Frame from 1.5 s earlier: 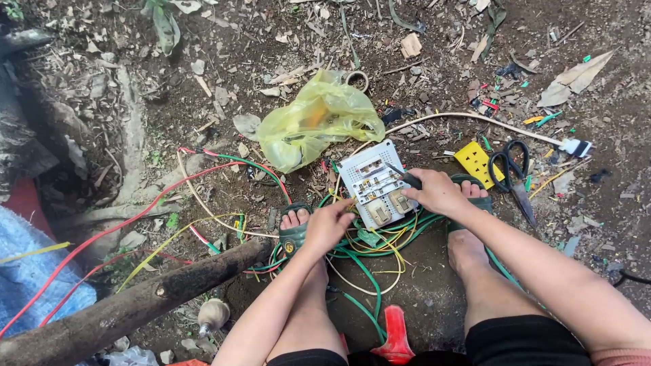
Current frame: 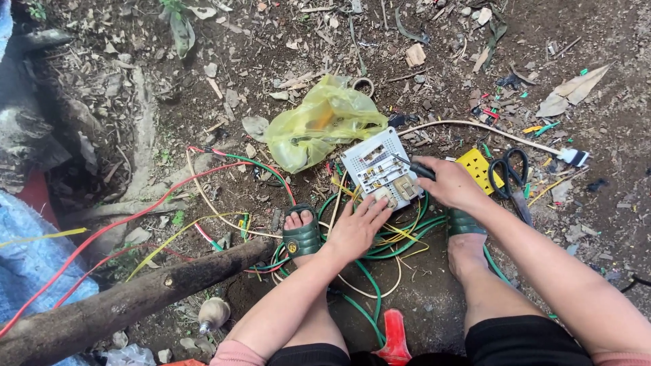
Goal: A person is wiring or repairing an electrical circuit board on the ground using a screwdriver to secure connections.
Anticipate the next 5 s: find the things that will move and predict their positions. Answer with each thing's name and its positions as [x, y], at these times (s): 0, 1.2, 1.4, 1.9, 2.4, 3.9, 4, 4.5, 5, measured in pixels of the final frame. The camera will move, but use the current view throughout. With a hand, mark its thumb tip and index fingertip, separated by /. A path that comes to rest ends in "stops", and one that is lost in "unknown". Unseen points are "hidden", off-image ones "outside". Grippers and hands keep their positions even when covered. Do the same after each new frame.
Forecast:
white electrical board with switches and fuses: [382, 171] [383, 176] [383, 174] [382, 174] [379, 178] [381, 183] stops
black-handled screwdriver: [417, 168] [401, 159] [402, 158] [403, 161] [402, 160] [388, 166] [388, 167] stops
left hand: [374, 229]/[390, 211] [368, 175]/[364, 154] [361, 167]/[366, 158] [359, 170]/[365, 161] [358, 172]/[366, 162] [360, 176]/[356, 170] stops
right hand: [414, 182]/[415, 165] [411, 170]/[405, 155] [413, 171]/[407, 155] [413, 170]/[408, 157] [412, 171]/[407, 157] [387, 178]/[383, 164] [387, 180]/[384, 167] [385, 183]/[383, 166] [384, 186]/[382, 166]

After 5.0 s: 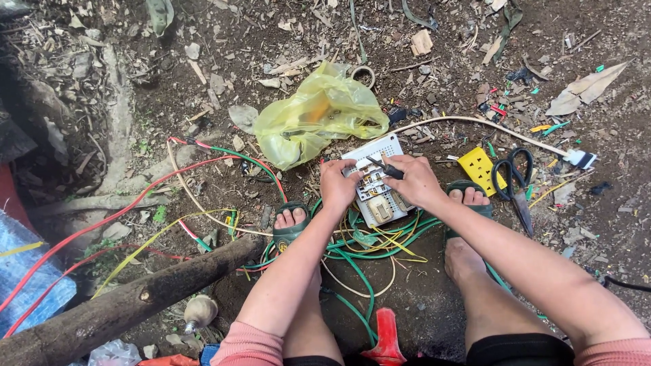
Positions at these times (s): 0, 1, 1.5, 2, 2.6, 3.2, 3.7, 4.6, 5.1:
black-handled screwdriver: [388, 169] [377, 210] [383, 174] [394, 164] [383, 188] [406, 154] [407, 146] [412, 146] [414, 146]
left hand: [361, 174]/[354, 164] [350, 175]/[351, 172] [363, 178]/[349, 163] [365, 170]/[356, 162] [363, 171]/[358, 162] [366, 174]/[365, 159] [363, 175]/[364, 161] [363, 178]/[361, 155] [364, 187]/[366, 180]
right hand: [385, 184]/[383, 162] [379, 215]/[373, 180] [385, 187]/[386, 157] [390, 180]/[387, 155] [394, 200]/[392, 164] [400, 165]/[401, 159] [408, 158]/[407, 132] [384, 155]/[386, 156] [384, 175]/[390, 175]

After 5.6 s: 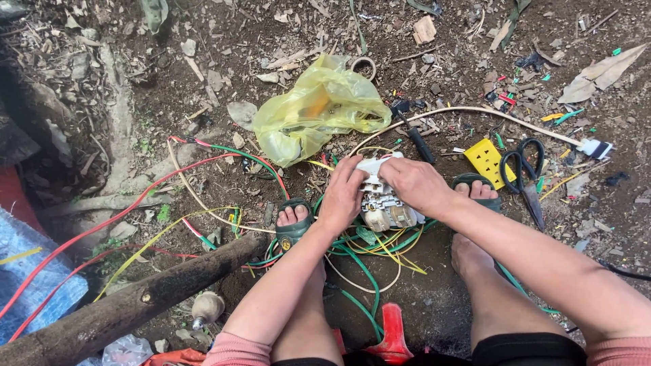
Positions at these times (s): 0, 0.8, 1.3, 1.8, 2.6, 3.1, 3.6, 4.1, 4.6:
left hand: [361, 185]/[366, 177] [359, 192]/[361, 180] [344, 191]/[360, 181] [346, 188]/[357, 180] stops
right hand: [382, 173]/[390, 176] [382, 185]/[380, 183] [373, 188]/[369, 183] [373, 185]/[370, 187] [369, 191]/[367, 190] stops

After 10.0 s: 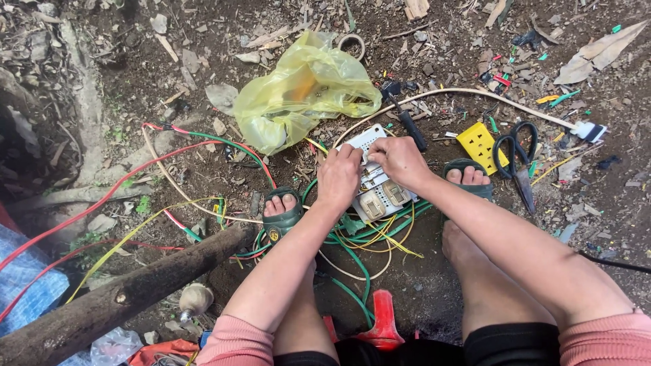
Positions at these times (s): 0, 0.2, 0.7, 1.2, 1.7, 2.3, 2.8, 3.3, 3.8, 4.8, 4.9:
left hand: [359, 167]/[360, 155] [361, 170]/[362, 156] [367, 169]/[363, 157] [365, 166]/[358, 159] [367, 167]/[359, 159] [367, 168]/[360, 157] [365, 171]/[360, 160] [376, 168]/[367, 157] [375, 166]/[376, 165] [368, 164]/[371, 164] [368, 162]/[370, 163]
right hand: [373, 158]/[372, 158] [374, 162]/[373, 159] [381, 158]/[378, 151] [372, 153]/[371, 152] [387, 151]/[383, 140] [385, 142]/[391, 123] [380, 157]/[387, 134] [377, 161]/[384, 136] [377, 151]/[379, 141] [375, 151]/[373, 142] [374, 152]/[372, 143]

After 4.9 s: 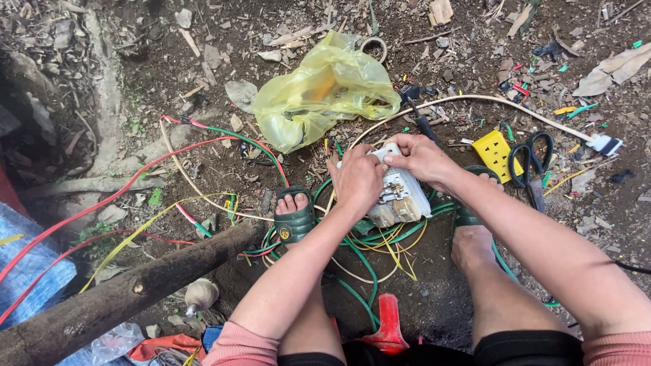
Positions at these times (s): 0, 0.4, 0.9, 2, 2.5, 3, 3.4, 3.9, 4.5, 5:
left hand: [379, 170]/[380, 170] [371, 171]/[370, 163] [373, 182]/[368, 170] [378, 175]/[373, 169] [378, 177]/[372, 166] [379, 179]/[372, 169] [375, 181]/[370, 170] [377, 182]/[370, 172] [379, 187]/[374, 171] [383, 180]/[382, 167]
right hand: [385, 160]/[383, 151] [383, 164]/[381, 149] [388, 167]/[384, 160] [387, 167]/[388, 164] [386, 168]/[386, 163] [390, 166]/[391, 139] [392, 167]/[393, 147] [393, 166]/[395, 150] [392, 171]/[393, 153] [395, 163]/[393, 160]

